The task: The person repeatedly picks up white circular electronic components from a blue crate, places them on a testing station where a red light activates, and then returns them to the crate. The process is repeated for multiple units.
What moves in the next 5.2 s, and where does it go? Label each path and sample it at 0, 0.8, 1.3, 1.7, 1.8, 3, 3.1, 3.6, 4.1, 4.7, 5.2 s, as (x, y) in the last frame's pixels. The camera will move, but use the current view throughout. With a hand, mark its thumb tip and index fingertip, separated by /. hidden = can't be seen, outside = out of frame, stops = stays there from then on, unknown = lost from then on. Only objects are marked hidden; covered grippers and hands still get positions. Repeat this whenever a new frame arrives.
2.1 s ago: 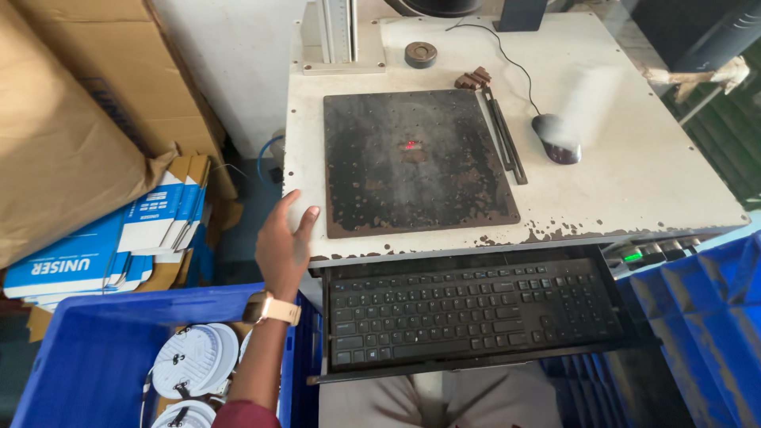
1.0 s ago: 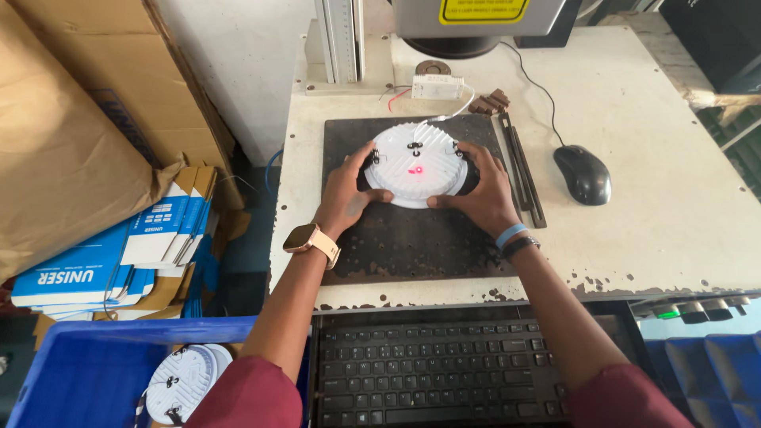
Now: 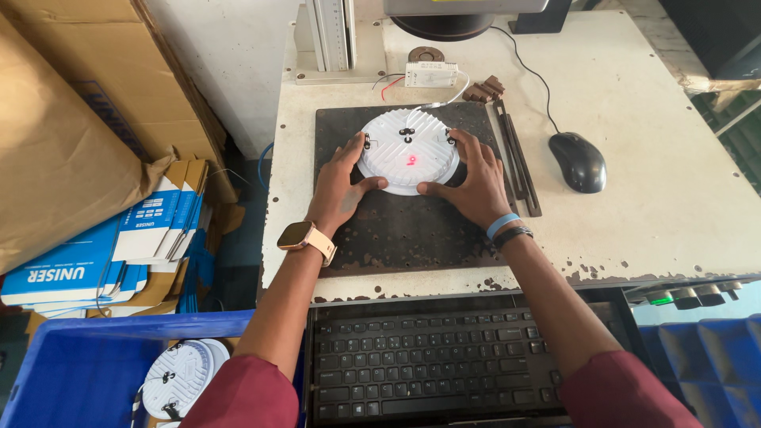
right hand: (418, 192)/(454, 132) (417, 193)/(455, 131) (485, 220)/(494, 198) (523, 397)/(532, 371) (520, 398)/(529, 373) (536, 211)/(544, 221) (544, 208)/(552, 225) (551, 212)/(560, 211) (558, 212)/(558, 209) (563, 218)/(562, 212) (554, 213)/(556, 212)

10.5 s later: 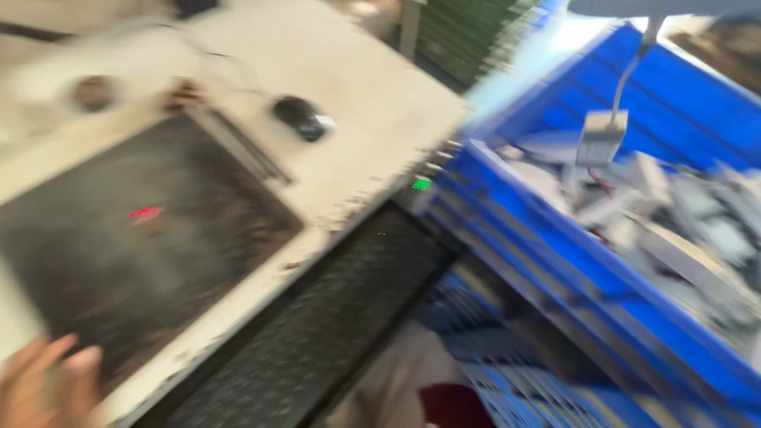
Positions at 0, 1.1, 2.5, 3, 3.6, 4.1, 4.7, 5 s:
white round LED light with wired driver: (652, 7) (180, 240) (145, 189) (145, 189) (141, 191) stops
left hand: (89, 328)/(70, 324) (211, 292)/(106, 256) (146, 232)/(66, 208) (144, 233)/(66, 207) (163, 240)/(57, 206) (45, 341)/outside (49, 358)/outside (47, 358)/outside
right hand: (637, 96)/(674, 81) (244, 269)/(207, 275) (198, 204)/(176, 142) (199, 205)/(178, 144) (355, 286)/(352, 271) (378, 321)/(371, 298) (292, 203)/(307, 195) (292, 195)/(306, 189)

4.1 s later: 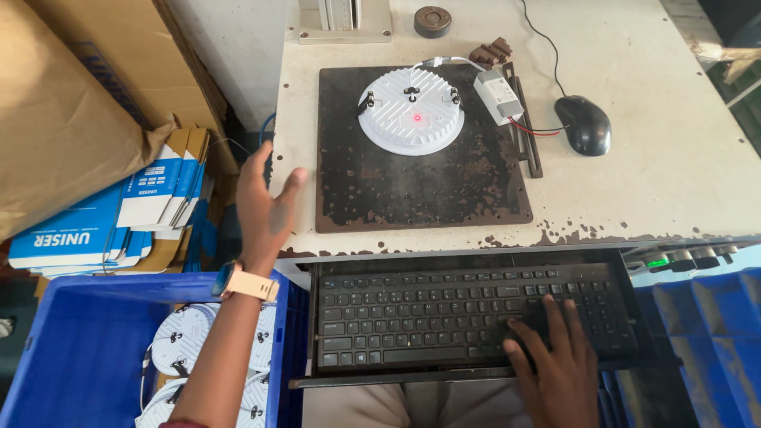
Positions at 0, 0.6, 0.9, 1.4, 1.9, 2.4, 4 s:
left hand: (311, 172)/(272, 147) (301, 184)/(272, 170) (300, 183)/(273, 170) (298, 185)/(276, 172) (296, 186)/(276, 174) (295, 186)/(278, 173) (438, 174)/(424, 129)
right hand: (508, 346)/(515, 322) (512, 192)/(529, 194) (515, 186)/(529, 189) (514, 181)/(529, 188) (512, 170)/(526, 182) (515, 169)/(529, 179) (516, 171)/(528, 175)

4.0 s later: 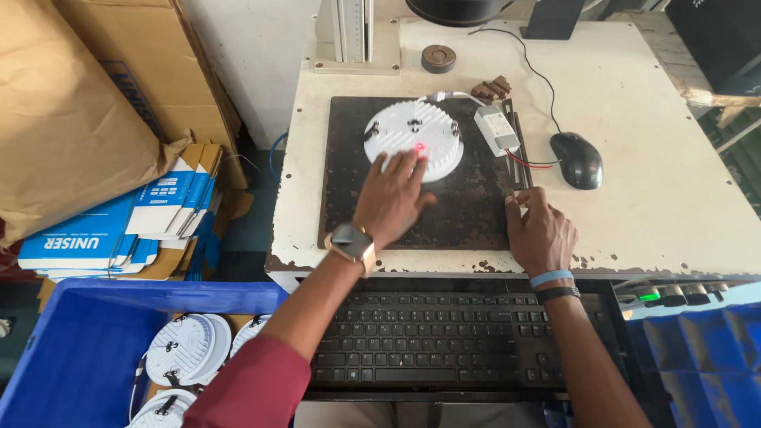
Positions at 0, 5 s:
left hand: (436, 199)/(425, 156) (319, 203)/(306, 195)
right hand: (511, 199)/(522, 204) (628, 109)/(661, 57)

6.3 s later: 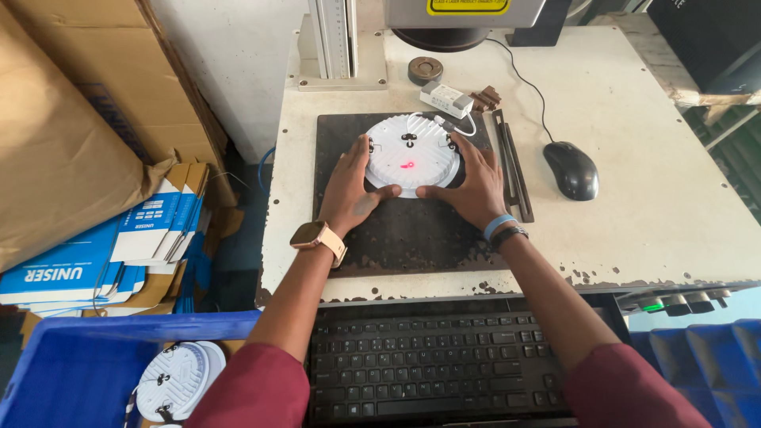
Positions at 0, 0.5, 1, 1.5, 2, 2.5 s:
right hand: (420, 197)/(457, 138) (425, 198)/(453, 137) (425, 195)/(452, 138) (426, 191)/(451, 137) (425, 193)/(452, 138) (469, 231)/(470, 210)

